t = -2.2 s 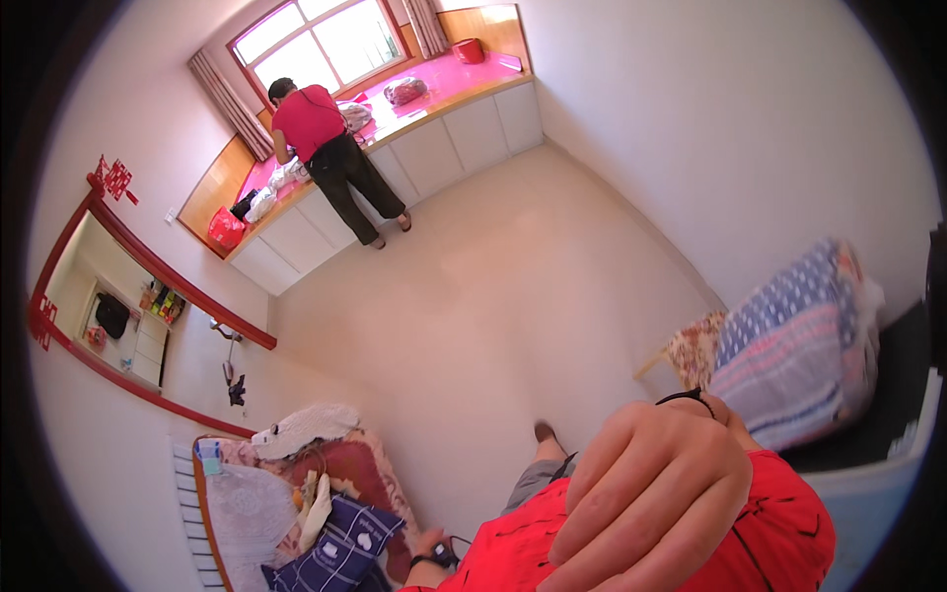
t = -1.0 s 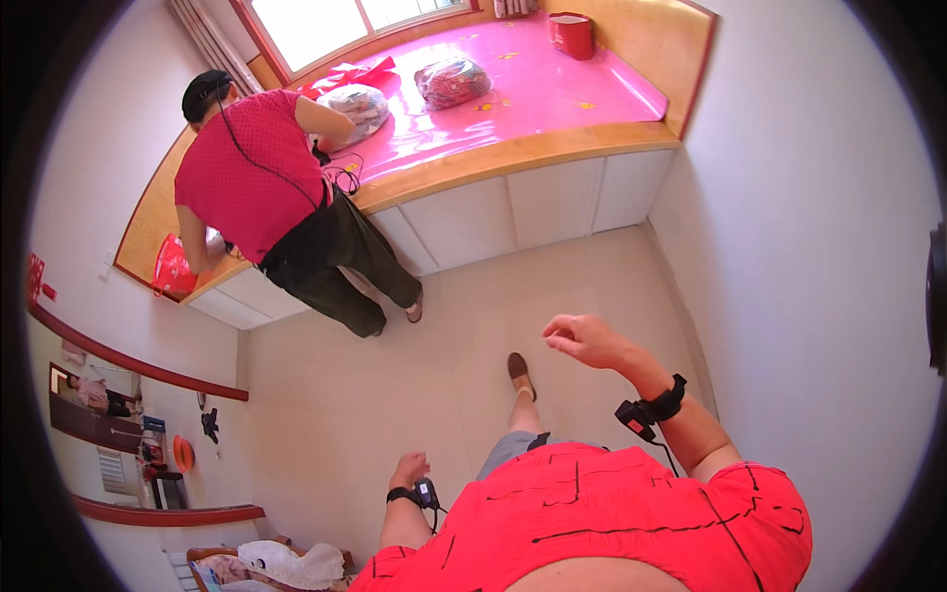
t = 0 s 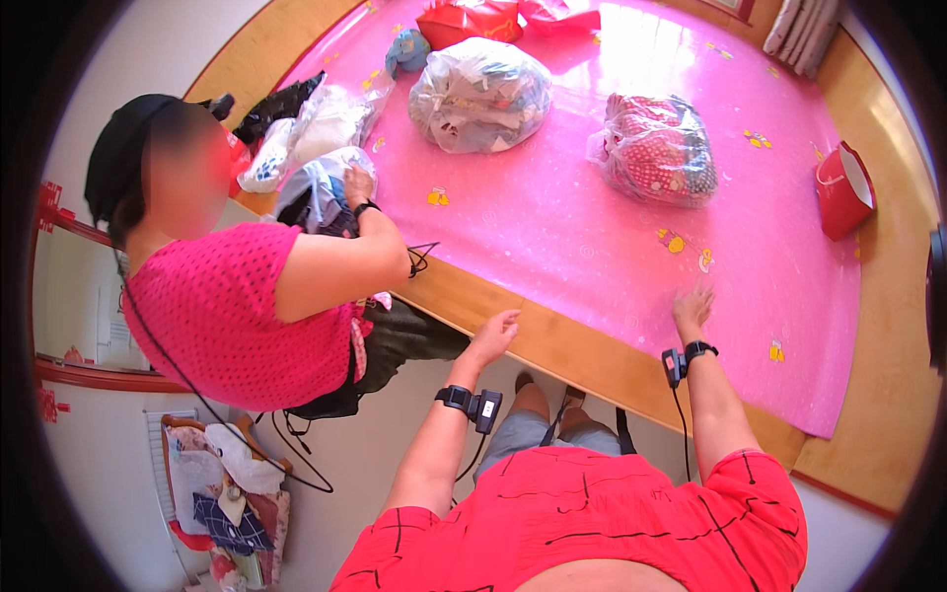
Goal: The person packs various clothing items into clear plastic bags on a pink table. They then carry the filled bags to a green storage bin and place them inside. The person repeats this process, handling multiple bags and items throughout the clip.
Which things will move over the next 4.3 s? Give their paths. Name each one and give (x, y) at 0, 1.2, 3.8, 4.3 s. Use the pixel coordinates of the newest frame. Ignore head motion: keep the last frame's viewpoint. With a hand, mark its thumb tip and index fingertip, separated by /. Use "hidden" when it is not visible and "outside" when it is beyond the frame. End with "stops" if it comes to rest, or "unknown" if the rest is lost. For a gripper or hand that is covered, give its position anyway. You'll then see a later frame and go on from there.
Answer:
clear bag of polka-dot clothes: (656, 149) (676, 123) (565, 228) (565, 228)
left hand: (523, 321)/(523, 305) (631, 169)/(636, 180) (555, 222)/(661, 56) (559, 262)/(658, 140)

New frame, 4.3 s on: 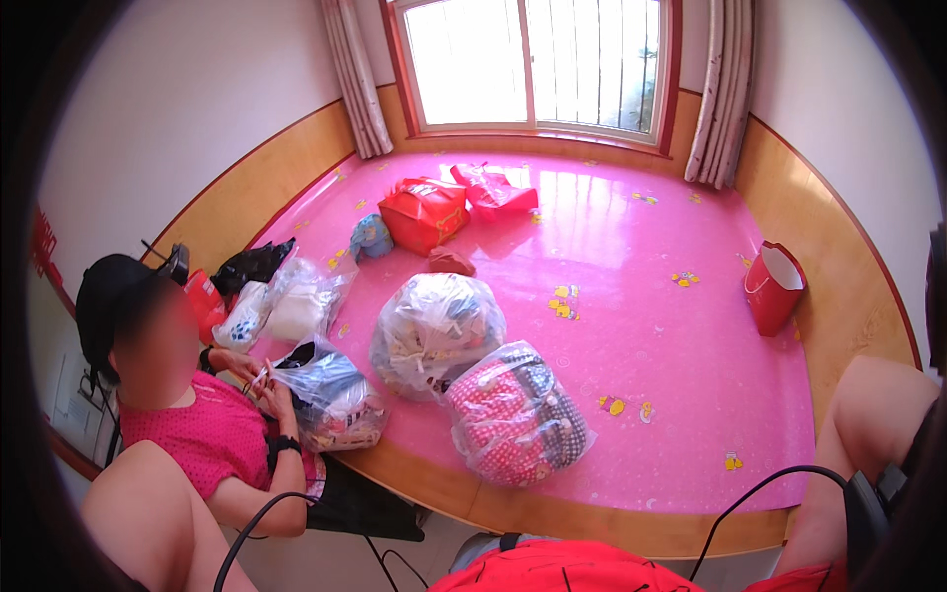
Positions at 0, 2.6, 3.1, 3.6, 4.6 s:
clear bag of polka-dot clothes: (516, 414) (516, 414) (523, 415) (594, 397) (625, 375)
translucent bag of pale clothes with orange lettering: (436, 333) (436, 333) (436, 333) (436, 333) (498, 445)

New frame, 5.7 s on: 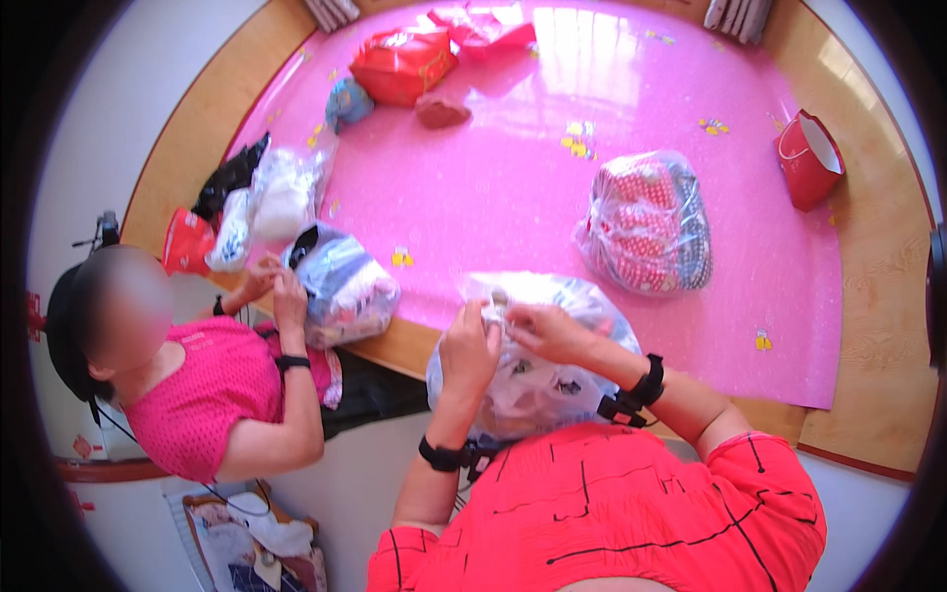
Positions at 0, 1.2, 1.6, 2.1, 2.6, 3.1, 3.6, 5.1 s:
left hand: (492, 322)/(484, 311) (466, 346)/(456, 333) (487, 351)/(490, 349) (480, 340)/(481, 355) (445, 341)/(446, 347) (538, 354)/(527, 356) (529, 346)/(535, 348) (530, 351)/(528, 344)
right hand: (511, 332)/(511, 325) (511, 327)/(509, 319) (523, 327)/(519, 324) (531, 291)/(523, 307) (584, 319)/(588, 326) (527, 377)/(517, 345) (538, 330)/(533, 337) (545, 346)/(545, 343)

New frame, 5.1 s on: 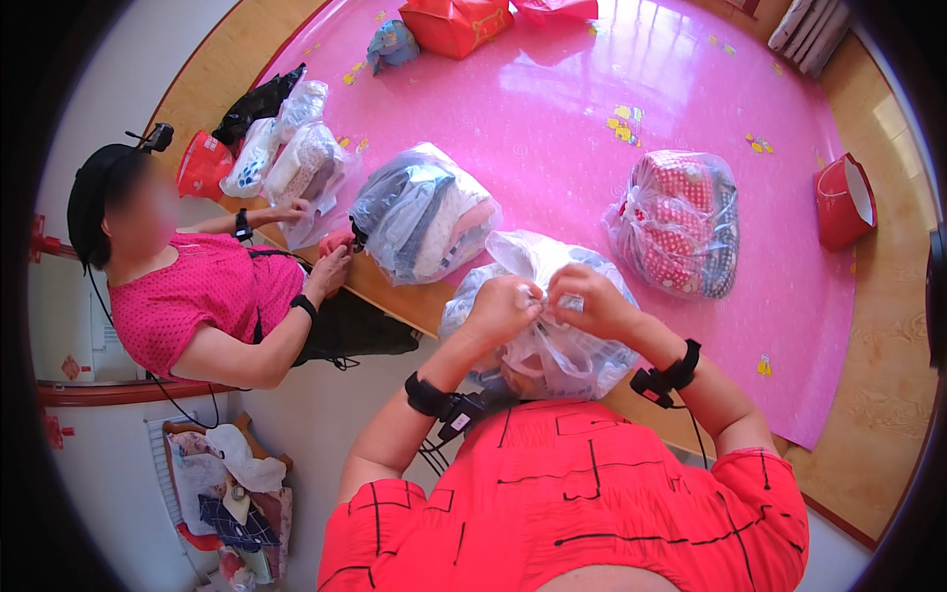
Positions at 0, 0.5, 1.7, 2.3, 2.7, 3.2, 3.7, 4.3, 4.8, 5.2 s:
translucent bag of pale clothes with orange lettering: (540, 318) (542, 321) (545, 328) (542, 312) (528, 307) (554, 322) (563, 328) (566, 321) (571, 323) (573, 328)
left hand: (539, 306)/(538, 299) (522, 287)/(518, 282) (445, 334)/(470, 331) (452, 323)/(427, 304) (508, 324)/(470, 280) (394, 257)/(356, 252) (390, 247)/(385, 238) (474, 312)/(489, 315) (488, 323)/(500, 325) (493, 342)/(509, 340)
right hand: (557, 303)/(557, 300) (543, 289)/(534, 285) (631, 327)/(628, 305) (589, 292)/(627, 258) (589, 296)/(615, 254) (618, 309)/(638, 271) (627, 316)/(648, 281) (652, 279)/(644, 278) (656, 281)/(644, 283) (648, 272)/(636, 279)

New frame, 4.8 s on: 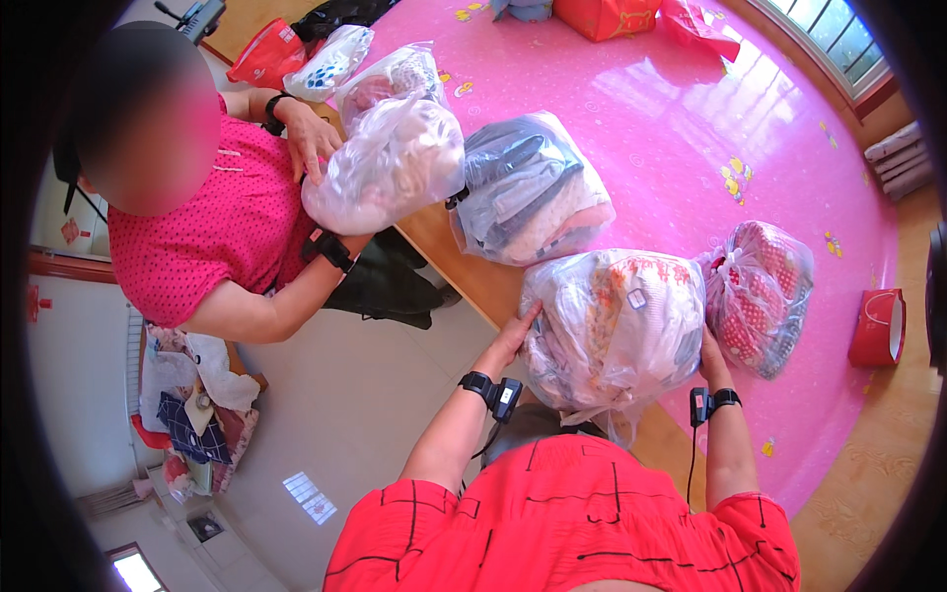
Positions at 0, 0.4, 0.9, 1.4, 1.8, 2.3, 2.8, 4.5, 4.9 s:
translucent bag of pale clothes with orange lettering: (611, 330) (612, 338) (581, 381) (453, 432) (400, 491) (369, 492) (314, 511) (229, 542) (215, 529)
left hand: (535, 303)/(540, 307) (534, 323)/(544, 326) (501, 395)/(514, 390) (414, 470)/(426, 455) (392, 531)/(400, 516) (372, 527)/(382, 512) (347, 543)/(351, 530) (252, 567)/(257, 561) (237, 554)/(242, 550)
right hand: (701, 320)/(686, 317) (699, 309)/(683, 311) (666, 331)/(664, 328) (499, 369)/(511, 349) (408, 442)/(427, 418) (375, 426)/(384, 418) (291, 462)/(301, 450) (222, 521)/(228, 515) (210, 511)/(216, 506)

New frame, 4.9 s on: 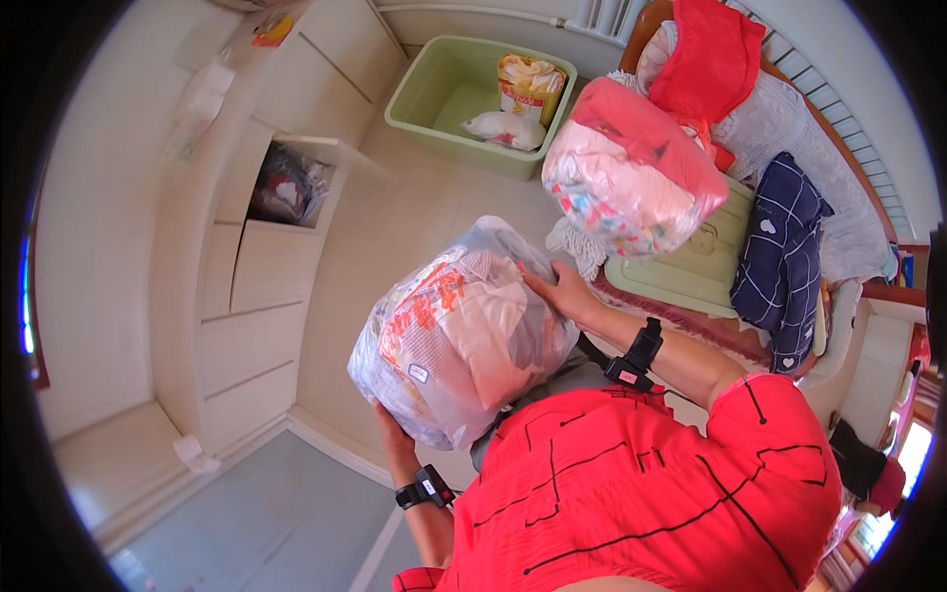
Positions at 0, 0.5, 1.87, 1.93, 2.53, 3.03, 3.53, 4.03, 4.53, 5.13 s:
translucent bag of pale clothes with orange lettering: (462, 334) (445, 215) (510, 153) (510, 152) (505, 151) (517, 121) (517, 121) (517, 121) (517, 121) hidden
clear bag of red, pink and floral clothes: (632, 170) (632, 170) (632, 170) (632, 170) (632, 170) (632, 170) (632, 170) (644, 127) (556, 117) (444, 50)
left hand: (371, 397)/(387, 382) (364, 209)/(379, 218) (467, 143)/(469, 158) (467, 149)/(470, 164) (507, 169)/(489, 136) (490, 146)/(486, 132) (523, 121)/(525, 108) (634, 103)/(635, 118) (490, 117)/(502, 122) (395, 154)/(411, 158)
right hand: (525, 277)/(538, 274) (545, 214)/(546, 226) (565, 143)/(584, 158) (559, 130)/(584, 140) (541, 153)/(570, 153) (534, 124)/(554, 117) (671, 290)/(666, 303) (632, 281)/(623, 278) (619, 242)/(618, 246) (526, 88)/(530, 84)

